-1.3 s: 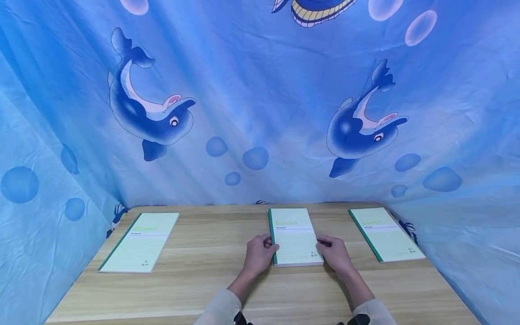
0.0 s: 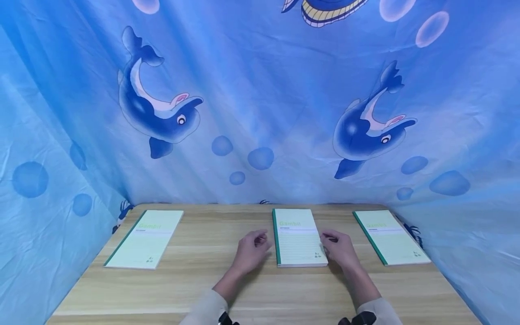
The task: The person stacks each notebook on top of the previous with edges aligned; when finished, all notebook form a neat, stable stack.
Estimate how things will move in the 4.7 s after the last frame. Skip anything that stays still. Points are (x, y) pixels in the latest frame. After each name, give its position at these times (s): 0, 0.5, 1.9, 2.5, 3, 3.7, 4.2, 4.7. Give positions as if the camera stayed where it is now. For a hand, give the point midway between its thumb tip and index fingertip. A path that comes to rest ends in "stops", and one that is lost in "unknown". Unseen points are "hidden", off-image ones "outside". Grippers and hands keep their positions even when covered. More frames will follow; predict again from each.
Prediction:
pale green notebook with dark green spine: (146, 238) (146, 238) (149, 238) (152, 236) (153, 239) (154, 232) (160, 224) (179, 214)
left hand: (264, 238) (189, 221) (110, 245) (113, 244) (112, 247) (116, 236) (125, 231) (148, 226)
right hand: (318, 236) (273, 223) (165, 259) (157, 264) (162, 263) (165, 257) (174, 247) (197, 234)

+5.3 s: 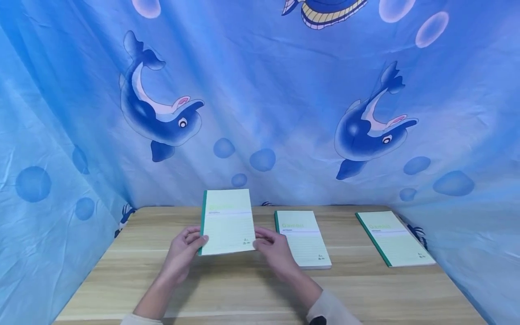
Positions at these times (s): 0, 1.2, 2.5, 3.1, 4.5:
pale green notebook with dark green spine: (227, 221) (296, 236) (302, 236) stops
left hand: (198, 235) (273, 248) (278, 247) stops
right hand: (248, 236) (320, 250) (325, 254) stops

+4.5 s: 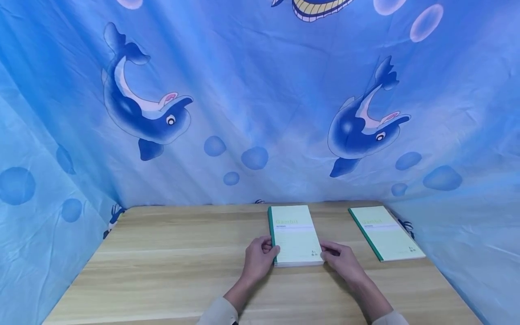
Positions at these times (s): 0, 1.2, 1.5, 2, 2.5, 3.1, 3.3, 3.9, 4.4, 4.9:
pale green notebook with dark green spine: (386, 233) (386, 233) (386, 233) (384, 230) (380, 230) (374, 235) (371, 236) (371, 234) (362, 230) (356, 220)
left hand: (271, 246) (357, 249) (360, 250) (365, 250) (367, 251) (365, 252) (361, 251) (357, 249) (346, 245) (336, 235)
right hand: (317, 251) (405, 240) (420, 240) (419, 244) (412, 246) (407, 250) (403, 252) (402, 252) (392, 248) (383, 239)

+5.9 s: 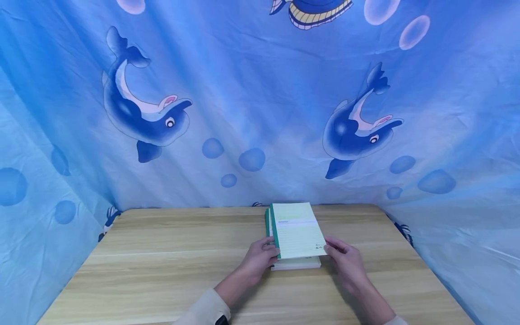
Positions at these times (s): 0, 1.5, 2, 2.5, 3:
left hand: (272, 247) (265, 250) (267, 257) stops
right hand: (323, 244) (314, 251) (312, 252) (313, 258) (312, 257)

